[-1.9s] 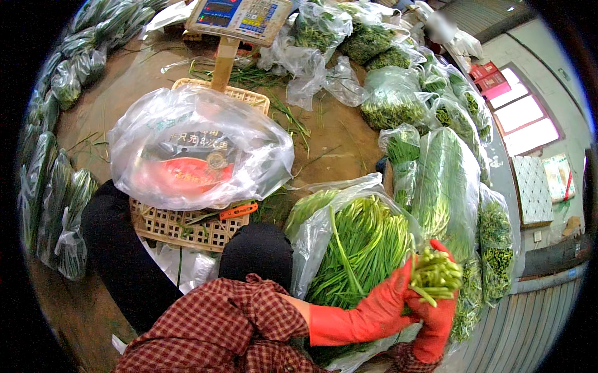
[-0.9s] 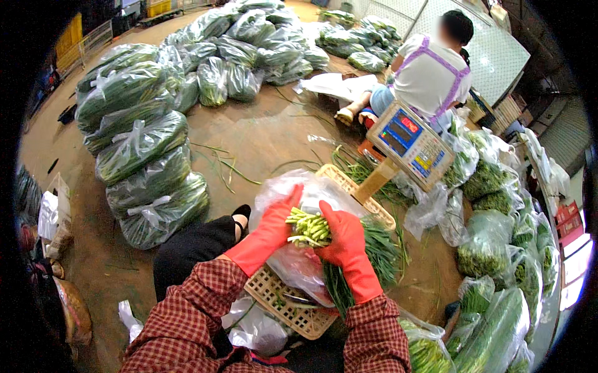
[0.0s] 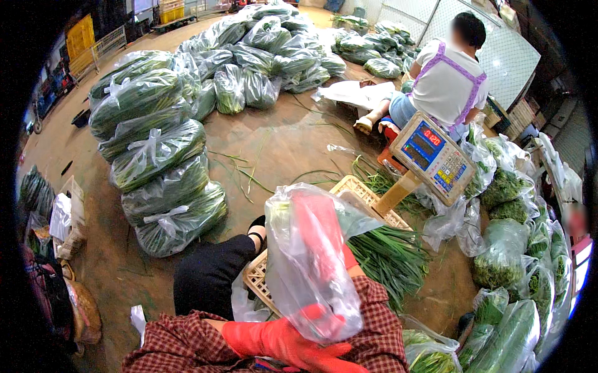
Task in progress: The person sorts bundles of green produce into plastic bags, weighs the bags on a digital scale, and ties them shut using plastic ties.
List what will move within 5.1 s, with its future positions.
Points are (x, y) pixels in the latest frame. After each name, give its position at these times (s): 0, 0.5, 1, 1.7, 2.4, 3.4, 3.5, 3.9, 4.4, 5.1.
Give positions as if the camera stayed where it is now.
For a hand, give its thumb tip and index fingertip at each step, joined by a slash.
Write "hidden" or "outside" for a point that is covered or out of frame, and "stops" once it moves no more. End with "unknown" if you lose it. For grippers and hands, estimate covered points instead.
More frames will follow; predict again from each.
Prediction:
clear plastic bag: (313, 256) (313, 244) (301, 224) (311, 228) (319, 203) (337, 239) (334, 240) (342, 241) (333, 247) (342, 247)
large bunch of garlic chives: (369, 250) (349, 247) (348, 252) (357, 265) (354, 246) (354, 275) (351, 276) (351, 280) (353, 280) (356, 280)
left hand: (333, 338)/(359, 359) (319, 354)/(345, 356) (320, 251)/(331, 220) (319, 253)/(340, 220) (334, 207)/(351, 183) (354, 253)/(364, 236) (350, 253)/(369, 242) (371, 251)/(381, 243) (357, 244)/(366, 239) (354, 249)/(368, 236)
right hand: (299, 243)/(303, 217) (336, 203)/(340, 205) (323, 205)/(318, 201) (428, 290)/(433, 282) (357, 208)/(358, 209) (406, 270)/(402, 264) (405, 271)/(399, 261) (412, 284)/(410, 271) (415, 306)/(418, 301) (387, 337)/(389, 337)

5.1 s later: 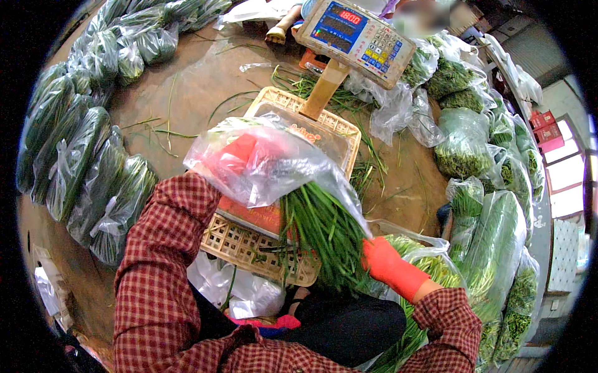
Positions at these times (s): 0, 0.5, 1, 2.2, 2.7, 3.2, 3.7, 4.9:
clear plastic bag: (276, 168) (294, 170) (330, 136) (250, 180) (270, 168) (311, 225) stops
large bunch of garlic chives: (304, 200) (314, 191) (312, 166) (263, 162) (276, 175) (289, 193) stops
left hand: (286, 167)/(298, 146) (284, 155)/(288, 137) (242, 45)/(244, 21) (154, 187)/(136, 109) (166, 179)/(142, 99) (183, 279)/(211, 234) (386, 363)/(386, 355) (402, 300)/(398, 285)
right hand: (364, 253)/(366, 252) (417, 268)/(412, 264) (500, 153)/(495, 142) (289, 170)/(292, 138) (358, 212)/(355, 183) (483, 286)/(487, 267) (408, 299)/(418, 296) (423, 299)/(430, 289)

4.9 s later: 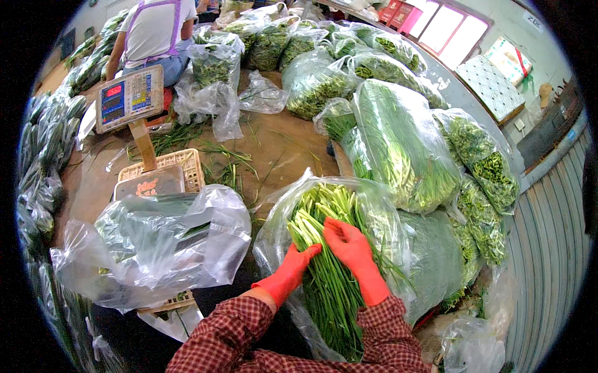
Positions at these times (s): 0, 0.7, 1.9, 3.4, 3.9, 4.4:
clear plastic bag: (154, 244) (154, 244) (154, 244) (110, 266) (104, 287) (88, 260)
medium bunch of garlic chives: (327, 270) (329, 270) (335, 281) (187, 281) (87, 261) (70, 282)
left hand: (316, 246)/(308, 237) (348, 272)/(340, 242) (317, 319)/(324, 322) (46, 292)/(55, 261) unknown
right hand: (323, 232)/(331, 218) (342, 231)/(349, 205) (354, 318)/(353, 309) (254, 268)/(226, 171) (107, 254)/(105, 243) (99, 234)/(96, 228)

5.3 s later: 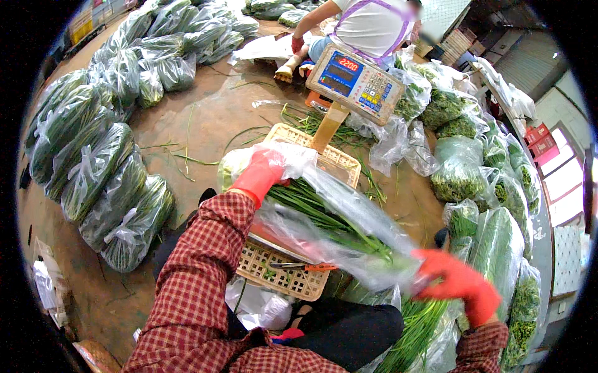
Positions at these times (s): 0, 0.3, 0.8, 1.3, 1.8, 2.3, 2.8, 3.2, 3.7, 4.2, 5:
clear plastic bag: (322, 214) (347, 195) (322, 204) (322, 204) (322, 204) (322, 204) (322, 204) (324, 221) (339, 229) (309, 210) (322, 205)
medium bunch of garlic chives: (322, 213) (332, 191) (314, 198) (314, 198) (314, 198) (314, 198) (314, 198) (314, 198) hidden hidden hidden
small bunch of garlic chives: hidden hidden hidden hidden hidden (423, 321) (444, 351) (513, 300) (365, 209) (317, 201) (336, 216)
left hand: (283, 184)/(280, 163) (298, 160)/(303, 144) (129, 83)/(122, 38) (363, 348)/(380, 337) (376, 351)/(381, 344) (375, 349)/(382, 343) (372, 346)/(391, 337) (261, 200)/(248, 159) (236, 289)/(226, 163) (213, 293)/(219, 147) (216, 161)/(232, 90)
right hand: (423, 294)/(417, 285) (483, 210)/(480, 207) (493, 259)/(512, 220) (489, 310)/(493, 298) (440, 309)/(448, 309) (433, 295)/(442, 296) (480, 319)/(475, 318) (499, 277)/(514, 253) (247, 210)/(252, 201) (220, 204)/(222, 179) (439, 230)/(438, 230)

